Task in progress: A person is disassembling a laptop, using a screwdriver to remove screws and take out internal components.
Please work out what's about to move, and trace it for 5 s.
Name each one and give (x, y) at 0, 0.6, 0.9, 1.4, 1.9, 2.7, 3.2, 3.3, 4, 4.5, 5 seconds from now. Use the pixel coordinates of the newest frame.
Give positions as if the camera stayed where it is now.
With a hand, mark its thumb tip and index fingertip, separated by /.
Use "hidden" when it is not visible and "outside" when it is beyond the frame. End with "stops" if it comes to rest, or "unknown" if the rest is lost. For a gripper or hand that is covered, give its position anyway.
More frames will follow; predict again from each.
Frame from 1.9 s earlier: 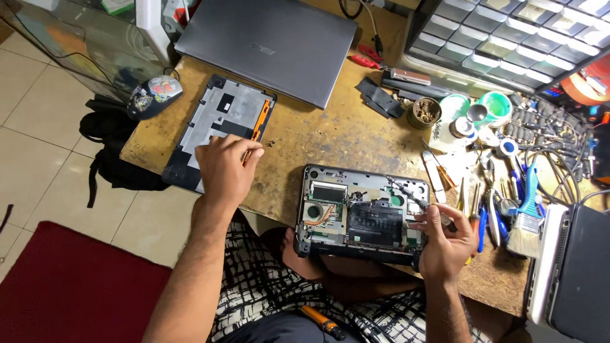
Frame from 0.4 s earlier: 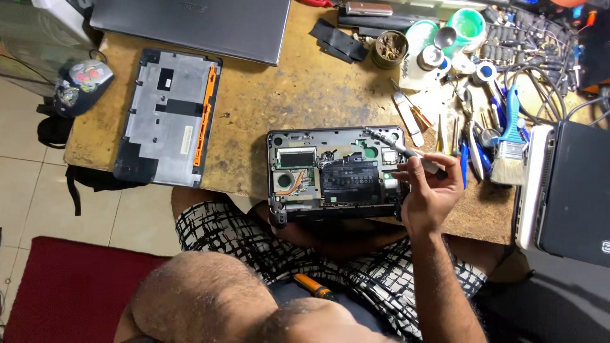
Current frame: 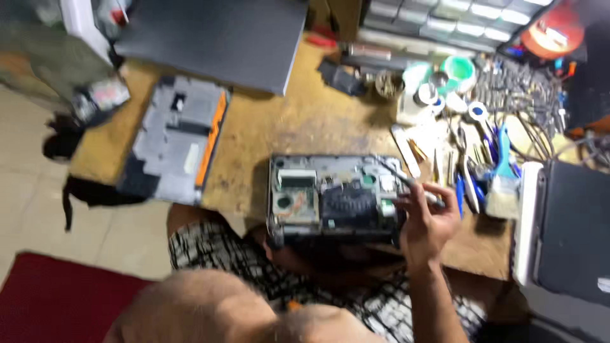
silver and black precision screwdriver: (412, 183) (421, 188) (381, 228) (340, 230) (324, 228) (319, 228) (324, 228) (324, 228) (321, 228) (326, 227) (346, 227)
right hand: (418, 189)/(428, 191) (425, 192)/(442, 187) (375, 228)/(386, 217) (351, 248)/(338, 227) (337, 241)/(332, 237) (324, 243)/(324, 226) (324, 245)/(323, 225) (330, 241)/(321, 228) (326, 246)/(324, 230) (326, 249)/(328, 231) (356, 234)/(350, 233)

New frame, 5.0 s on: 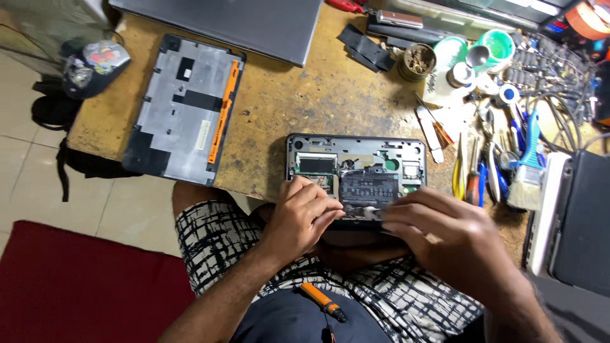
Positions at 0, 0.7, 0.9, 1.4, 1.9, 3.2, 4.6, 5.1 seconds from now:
silver and black precision screwdriver: (381, 213) (429, 205) (443, 204) (446, 203) (447, 202) (429, 197) (447, 201) (447, 200)
left hand: (343, 213)/(339, 206) (260, 118)/(260, 111) (253, 114)/(255, 102) (350, 189)/(356, 179) (346, 183)/(351, 177) (345, 185)/(350, 179) (370, 202)/(372, 187) (394, 206)/(399, 192)
right hand: (392, 221)/(386, 221) (433, 214)/(444, 208) (444, 216)/(457, 200) (445, 207)/(454, 209) (443, 201)/(452, 209) (445, 204)/(421, 181) (456, 209)/(447, 204) (449, 206)/(450, 203)

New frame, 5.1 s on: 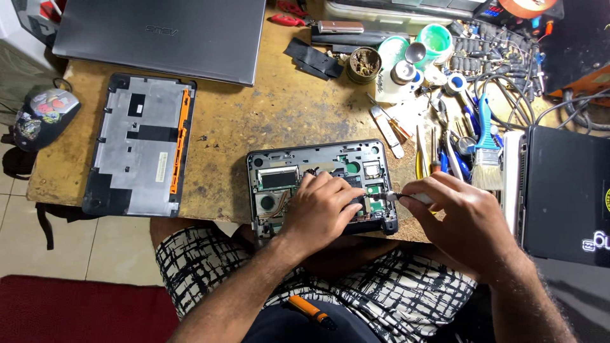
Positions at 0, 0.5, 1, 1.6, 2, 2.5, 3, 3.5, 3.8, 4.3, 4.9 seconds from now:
silver and black precision screwdriver: (402, 196) (423, 193) (385, 208) (396, 199) (425, 192) (366, 190) (342, 171) (363, 176) (399, 175) (384, 182) (424, 178)
laptop hard drive in caddy: (349, 191) (349, 191) (349, 191) (349, 191) (349, 191) (330, 194) (326, 194) (326, 201) (272, 170) (132, 122) (144, 122)
left hand: (359, 208)/(362, 193) (347, 186)/(339, 188) (219, 145)/(215, 142) (241, 163)/(240, 153) (311, 183)/(307, 165) (309, 180)/(306, 176) (307, 181)/(305, 178) (315, 200)/(310, 172) (259, 178)/(245, 149) (131, 144)/(123, 128) (154, 158)/(161, 138)
right hand: (405, 201)/(406, 199) (427, 197)/(433, 193) (390, 214)/(392, 208) (399, 208)/(411, 195) (423, 194)/(416, 190) (355, 191)/(353, 176) (355, 174)/(343, 167) (352, 184)/(350, 176) (376, 174)/(366, 169) (361, 180)/(348, 180) (401, 172)/(386, 174)

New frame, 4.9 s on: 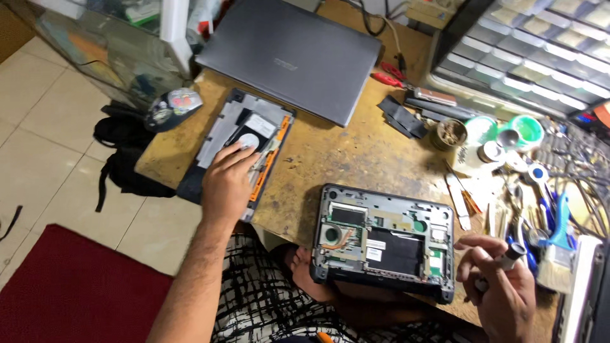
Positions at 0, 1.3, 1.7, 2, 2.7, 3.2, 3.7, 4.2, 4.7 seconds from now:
silver and black precision screwdriver: (503, 262) (484, 255) (460, 245) (455, 242) (464, 243) (467, 246) (467, 251) (452, 256) (444, 259)
left hand: (244, 166)/(257, 152) (393, 238)/(399, 232) (393, 240)/(398, 231) (392, 240)/(396, 231) (392, 239)/(396, 231) (392, 240)/(396, 232) (397, 243)/(397, 235) (321, 177)/(318, 168) (299, 157)/(300, 147)
right hand: (479, 249)/(460, 246) (472, 256)/(477, 249) (455, 248)/(476, 253) (457, 247)/(462, 236) (465, 252)/(461, 240) (470, 254)/(467, 248) (461, 258)/(469, 252) (449, 263)/(458, 255) (444, 268)/(452, 262)

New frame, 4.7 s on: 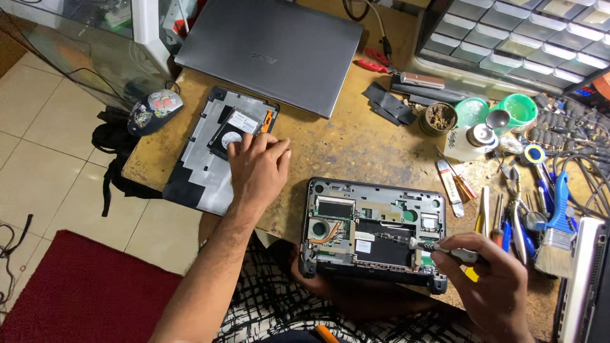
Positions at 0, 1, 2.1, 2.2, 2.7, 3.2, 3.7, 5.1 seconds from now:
silver and black precision screwdriver: (434, 248) (497, 247) (457, 232) (454, 231) (458, 233) (465, 234) (470, 235) (502, 254)
left hand: (286, 152)/(286, 141) (425, 232)/(430, 219) (433, 228)/(429, 225) (432, 227)/(429, 224) (431, 228)/(429, 223) (429, 226)/(428, 225) (431, 228)/(430, 224) (430, 231)/(433, 224)
right hand: (434, 257)/(441, 250) (489, 245)/(521, 244) (462, 232)/(463, 232) (459, 232)/(459, 222) (469, 242)/(462, 225) (471, 245)/(466, 230) (470, 246)/(473, 233) (504, 261)/(512, 256)

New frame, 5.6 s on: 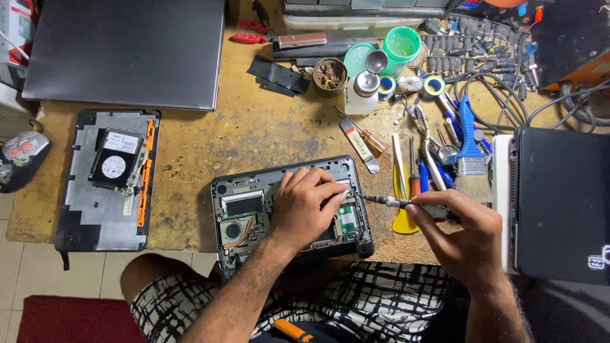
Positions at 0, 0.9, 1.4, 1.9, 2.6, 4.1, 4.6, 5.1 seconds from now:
silver and black precision screwdriver: (405, 204) (385, 217) (394, 212) (364, 192) (381, 186) (383, 217) (361, 224) (355, 222)
left hand: (344, 197)/(345, 189) (345, 199)/(345, 188) (340, 199)/(344, 190) (339, 197)/(337, 196) (339, 196)/(342, 193) (341, 202)/(341, 195) (181, 168)/(180, 174) (188, 165)/(179, 150)
right hand: (410, 210)/(414, 203) (397, 231)/(384, 214) (390, 223)/(392, 217) (357, 199)/(357, 190) (370, 199)/(371, 193) (386, 225)/(382, 214) (361, 232)/(359, 216) (357, 230)/(354, 216)

